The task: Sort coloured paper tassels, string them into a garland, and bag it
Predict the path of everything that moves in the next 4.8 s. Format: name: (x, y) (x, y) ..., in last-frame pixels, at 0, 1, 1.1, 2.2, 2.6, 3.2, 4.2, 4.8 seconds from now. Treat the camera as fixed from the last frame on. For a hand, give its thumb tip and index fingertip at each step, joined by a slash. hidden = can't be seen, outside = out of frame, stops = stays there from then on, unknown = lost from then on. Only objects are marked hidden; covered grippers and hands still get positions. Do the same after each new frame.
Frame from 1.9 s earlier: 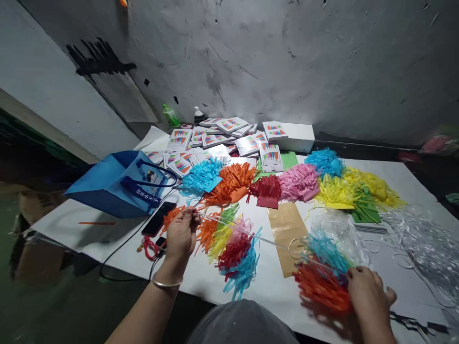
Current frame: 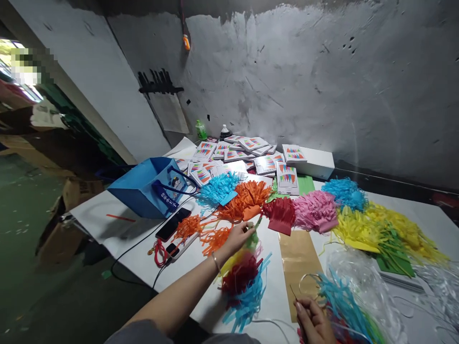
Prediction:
white ribbon string: (276, 323) (310, 286) (310, 286) (304, 283) stops
green paper tassel: (252, 236) (276, 318) (274, 313) (266, 309) (307, 284) stops
yellow paper tassel: (231, 264) (231, 264) (231, 264) (231, 264) (230, 263) (246, 282) (267, 334) (269, 343)
left hand: (256, 229)/(253, 233) (273, 299)/(270, 296) (273, 298)/(270, 297) outside (254, 230)/(252, 226) (259, 263)/(256, 264) (272, 287)/(269, 290) (282, 309)/(282, 315)
right hand: (296, 304)/(295, 306) (292, 313)/(287, 311) (292, 312)/(288, 310) (324, 291)/(321, 291) unknown

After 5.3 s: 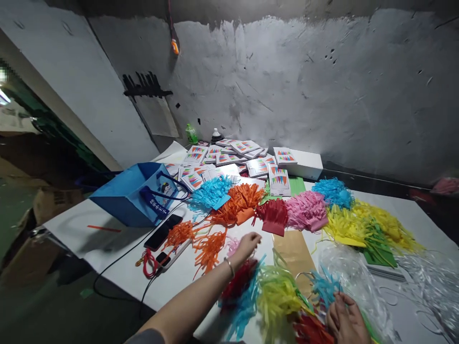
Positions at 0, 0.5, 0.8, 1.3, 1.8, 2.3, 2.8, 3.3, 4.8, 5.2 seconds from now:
pink paper tassel: (233, 247) (257, 261) (269, 317) (269, 314) (269, 320) (285, 324) (289, 323) stops
dark red paper tassel: (238, 284) (238, 284) (238, 284) (238, 284) (238, 284) (238, 284) (239, 279) (273, 322) hidden (278, 314)
left hand: (267, 245)/(266, 250) (264, 246)/(263, 250) (270, 279)/(268, 283) (276, 293)/(270, 296) (280, 298)/(276, 303) (275, 282)/(275, 290) (254, 254)/(254, 258) (273, 283)/(271, 284) unknown

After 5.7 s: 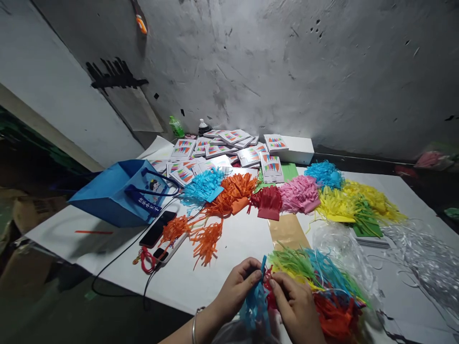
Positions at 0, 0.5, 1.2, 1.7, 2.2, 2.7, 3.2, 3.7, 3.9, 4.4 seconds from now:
blue paper tassel: (256, 304) (254, 309) (264, 302) (249, 262) stops
orange paper tassel: (206, 240) (206, 240) (206, 240) (202, 241) (224, 249) (260, 305) (262, 296) (262, 290) (262, 289) (261, 283)
left hand: (263, 273)/(263, 275) (268, 282)/(270, 285) (269, 285)/(274, 288) (239, 225)/(240, 230) (238, 235)/(240, 239) (260, 263)/(268, 266) (266, 275)/(264, 268) (265, 278)/(262, 270) (265, 279)/(259, 269) (265, 288)/(259, 253)

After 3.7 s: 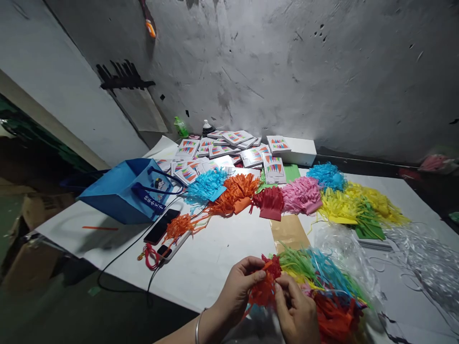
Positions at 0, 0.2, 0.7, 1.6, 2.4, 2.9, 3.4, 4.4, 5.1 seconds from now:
multicoloured tassel garland: (326, 290) (326, 290) (326, 290) (331, 285) (263, 263) (263, 263) (263, 263) (402, 304) (274, 283)
white ribbon string: hidden hidden hidden (228, 228) (185, 253) (230, 242) (229, 276) (232, 247) (232, 247)
orange paper tassel: (263, 289) (263, 287) (262, 282) (321, 248) (321, 248) (321, 248) (321, 248) hidden hidden
left hand: (268, 275)/(264, 267) (267, 276)/(262, 266) (268, 284)/(262, 250) (142, 200)/(141, 202) (131, 214)/(128, 219) (155, 220)/(152, 224) (230, 288)/(242, 256) (308, 268)/(298, 272) (242, 257)/(237, 261)
right hand: (277, 287)/(272, 287) (277, 286)/(273, 290) (273, 281)/(270, 275) (352, 271)/(345, 267) (225, 267)/(223, 285) unknown

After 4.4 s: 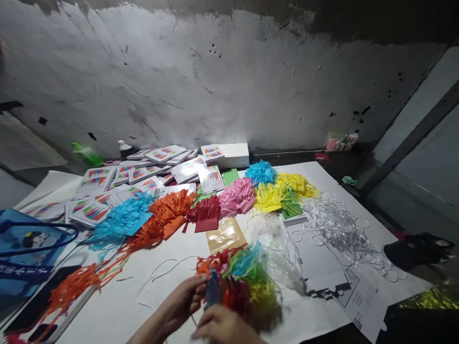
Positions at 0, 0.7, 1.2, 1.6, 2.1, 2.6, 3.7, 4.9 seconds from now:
multicoloured tassel garland: (240, 285) (119, 327) outside outside outside outside (126, 328) (79, 320)
white ribbon string: (165, 268) (165, 268) (165, 268) (165, 268) (165, 268) (165, 268) (165, 268) (182, 274)
left hand: (210, 278)/(207, 286) (122, 303)/(126, 309) (125, 298)/(129, 306) (134, 303)/(133, 315) (118, 322)/(121, 335) (130, 329)/(140, 325) (176, 316)/(185, 294) (140, 267)/(147, 268)

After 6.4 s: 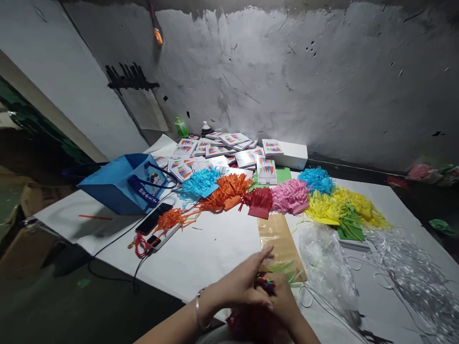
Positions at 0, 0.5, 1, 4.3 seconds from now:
multicoloured tassel garland: (264, 296) (273, 305) (268, 295) (249, 252)
left hand: (269, 309)/(269, 245) outside/(276, 273) (277, 303)/(278, 261) (243, 267)/(253, 256)
right hand: (255, 283)/(255, 290) (271, 271)/(269, 266) (260, 291)/(260, 284) (270, 278)/(269, 288)

